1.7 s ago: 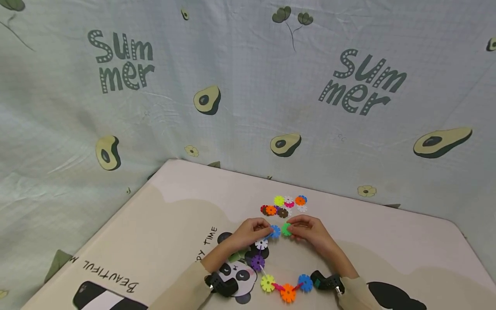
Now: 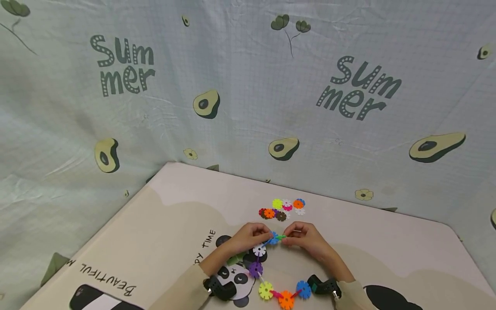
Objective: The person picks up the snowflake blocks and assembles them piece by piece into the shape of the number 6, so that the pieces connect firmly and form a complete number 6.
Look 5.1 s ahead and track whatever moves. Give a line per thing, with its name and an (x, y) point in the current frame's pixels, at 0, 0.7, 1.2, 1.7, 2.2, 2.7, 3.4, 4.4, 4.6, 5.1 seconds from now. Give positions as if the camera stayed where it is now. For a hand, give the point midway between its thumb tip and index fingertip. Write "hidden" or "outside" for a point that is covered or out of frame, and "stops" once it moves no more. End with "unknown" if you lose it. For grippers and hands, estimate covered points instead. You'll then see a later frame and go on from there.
brown snowflake block: (281, 216) (281, 216) (281, 216) (280, 215) (281, 218) (282, 221) (286, 228) (285, 231) (283, 231) (278, 231)
right hand: (280, 238) (281, 233) (281, 223) (278, 215) (280, 216) (282, 221) (285, 226) (284, 231) (283, 230) (279, 230)

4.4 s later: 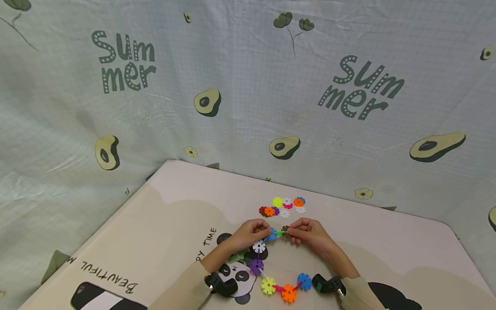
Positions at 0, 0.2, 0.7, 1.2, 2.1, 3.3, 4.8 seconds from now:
multicolored snowflake block chain: (257, 266) (257, 267) (257, 272) (255, 280) stops
green snowflake block: (281, 232) (280, 233) (275, 234) (269, 238) stops
brown snowflake block: (285, 230) (284, 230) (279, 230) (275, 232) stops
white snowflake block: (284, 213) (284, 213) (284, 213) (284, 213) (284, 213) (284, 215) (286, 236)
right hand: (285, 230) (284, 229) (279, 228) (274, 230) (281, 220) (281, 216) (285, 238)

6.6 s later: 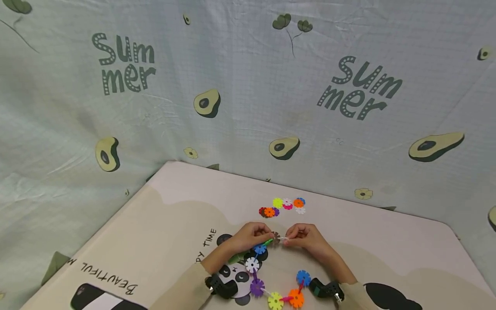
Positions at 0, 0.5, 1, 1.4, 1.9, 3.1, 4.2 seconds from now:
white snowflake block: (300, 210) (300, 210) (300, 210) (300, 210) (300, 210) (299, 211) (299, 225)
right hand: (283, 240) (280, 237) (284, 232) (289, 225) (298, 215) (299, 212) (298, 221)

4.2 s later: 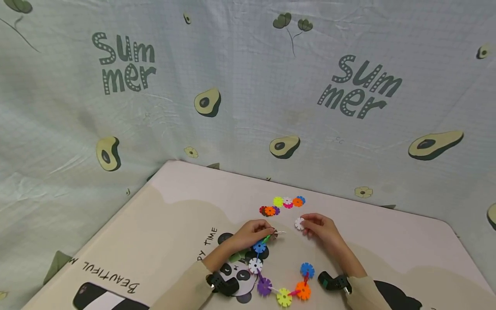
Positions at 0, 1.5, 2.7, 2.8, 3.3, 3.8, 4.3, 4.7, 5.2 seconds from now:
white snowflake block: (300, 224) (291, 235) (286, 236) (286, 235) (285, 234) (285, 233) (285, 232) (285, 232) (287, 237)
right hand: (299, 219) (292, 233) (288, 234) (287, 233) (286, 225) (282, 219) (277, 213) (270, 211) (268, 212)

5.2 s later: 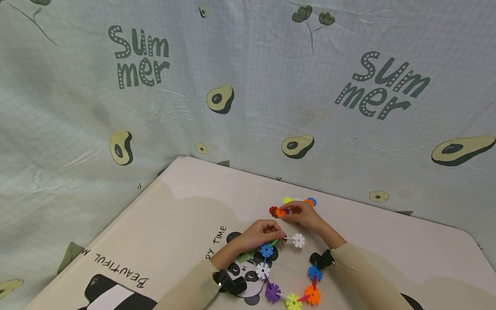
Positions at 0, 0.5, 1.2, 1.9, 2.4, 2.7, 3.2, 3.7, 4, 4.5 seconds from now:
white snowflake block: (298, 240) (299, 241) (299, 241) (299, 240) (299, 238) (297, 236) (296, 234) stops
orange snowflake block: (281, 213) (282, 213) (286, 216) (296, 219) (302, 223) (305, 226) (306, 230) (307, 237) stops
right hand: (278, 213) (280, 213) (286, 215) (296, 219) (303, 224) (305, 227) (307, 232) (306, 240) stops

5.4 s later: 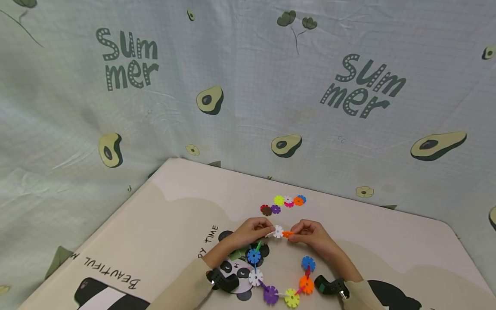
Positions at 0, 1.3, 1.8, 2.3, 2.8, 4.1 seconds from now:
multicolored snowflake block chain: (270, 294) (272, 300) (275, 299) (280, 298) (280, 299) (287, 292)

